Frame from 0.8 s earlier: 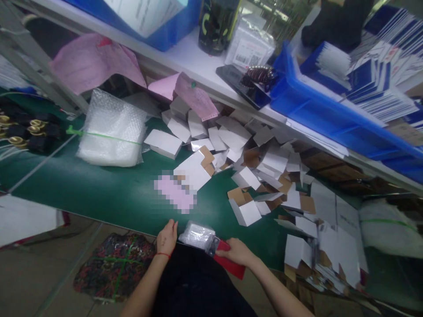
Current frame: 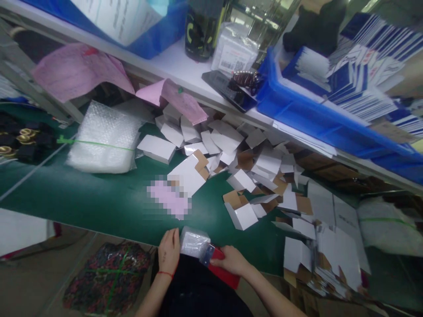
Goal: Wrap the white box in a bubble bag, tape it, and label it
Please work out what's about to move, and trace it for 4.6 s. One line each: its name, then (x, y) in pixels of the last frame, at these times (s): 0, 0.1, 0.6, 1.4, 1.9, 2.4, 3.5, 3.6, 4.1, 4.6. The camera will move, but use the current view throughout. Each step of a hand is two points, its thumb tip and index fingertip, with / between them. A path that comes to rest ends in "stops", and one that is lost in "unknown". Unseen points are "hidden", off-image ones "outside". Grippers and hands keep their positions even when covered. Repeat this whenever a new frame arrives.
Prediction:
small white box in bubble wrap: (194, 243) (197, 243) (198, 240) (180, 233) (176, 232) (174, 232) (178, 235) (179, 233) (170, 242) (186, 231)
red tape dispenser: (220, 264) (220, 263) (231, 261) (194, 245) (216, 244) (200, 242) (220, 241) (227, 238) (216, 247) (233, 240)
left hand: (179, 232)/(179, 231) (188, 232)/(184, 233) (190, 228)/(185, 231) (169, 245)/(176, 221) (168, 240)/(173, 223) (172, 241)/(185, 219) (169, 241)/(175, 224) (168, 241)/(175, 223) (158, 249)/(159, 232) (171, 239)/(176, 218)
right hand: (212, 262)/(220, 263) (211, 261)/(220, 261) (222, 259)/(230, 257) (182, 248)/(191, 236) (203, 245)/(213, 236) (190, 241)/(198, 235) (210, 242)/(219, 233) (214, 239)/(223, 233) (204, 246)/(215, 239) (221, 237)/(232, 236)

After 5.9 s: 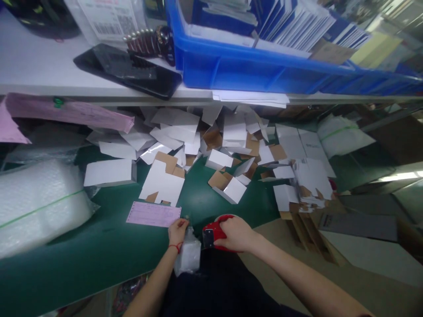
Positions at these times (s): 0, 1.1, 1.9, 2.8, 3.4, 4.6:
small white box in bubble wrap: (189, 255) (186, 244) (188, 243) (211, 227) (200, 239) (195, 240)
red tape dispenser: (219, 234) (218, 222) (217, 219) (241, 218) (239, 221) (226, 231)
left hand: (190, 220)/(189, 223) (196, 217)/(194, 224) (192, 214)/(190, 228) (204, 239)/(201, 215) (194, 250)/(194, 233) (187, 254)/(187, 233)
right hand: (214, 243)/(223, 233) (206, 227)/(219, 219) (206, 224)/(218, 217) (231, 224)/(235, 213) (230, 231)/(234, 216) (217, 242)/(220, 225)

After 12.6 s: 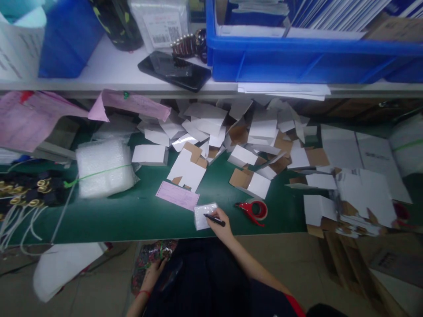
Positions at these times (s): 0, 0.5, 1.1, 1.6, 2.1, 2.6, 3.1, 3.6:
black marker: (215, 219) (216, 220) (217, 218) (219, 218) (221, 218) (228, 218) (211, 224) (195, 235)
right hand: (206, 216)/(211, 219) (206, 217)/(212, 220) (209, 214)/(214, 217) (210, 214)/(215, 218) (212, 213)/(217, 217) (218, 213)/(224, 218) (205, 228)/(204, 225) (184, 246)/(187, 243)

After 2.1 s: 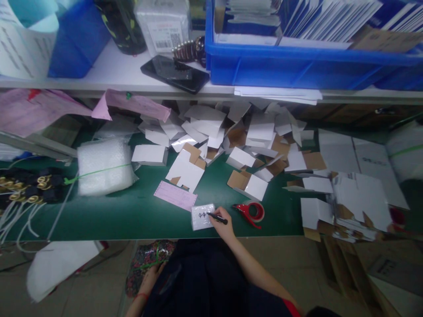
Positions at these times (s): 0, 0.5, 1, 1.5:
black marker: (217, 218) (225, 218) (207, 223) (190, 233)
left hand: (167, 263)/(165, 266) (168, 261)/(167, 261) (185, 241)/(185, 243) (183, 249)/(179, 261)
right hand: (209, 213)/(214, 217) (215, 213)/(221, 218) (201, 226)/(200, 224) (180, 243)/(183, 241)

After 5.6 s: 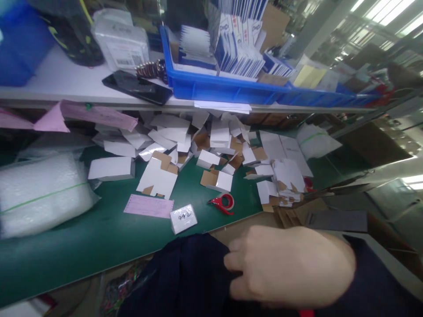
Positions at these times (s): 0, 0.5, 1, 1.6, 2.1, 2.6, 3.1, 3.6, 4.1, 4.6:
blue ballpoint pen: hidden hidden hidden (194, 203) (196, 187) (176, 213) (175, 208) stops
blue pen cap: hidden hidden hidden (186, 213) (163, 219) stops
pink paper slip: (149, 206) (149, 206) (149, 206) (149, 206) (149, 206) (149, 217) stops
right hand: (258, 300)/(252, 292) (226, 271)/(239, 280) (202, 231)/(208, 245) (191, 194)/(193, 199) (193, 187)/(193, 189) (169, 208)/(168, 208) stops

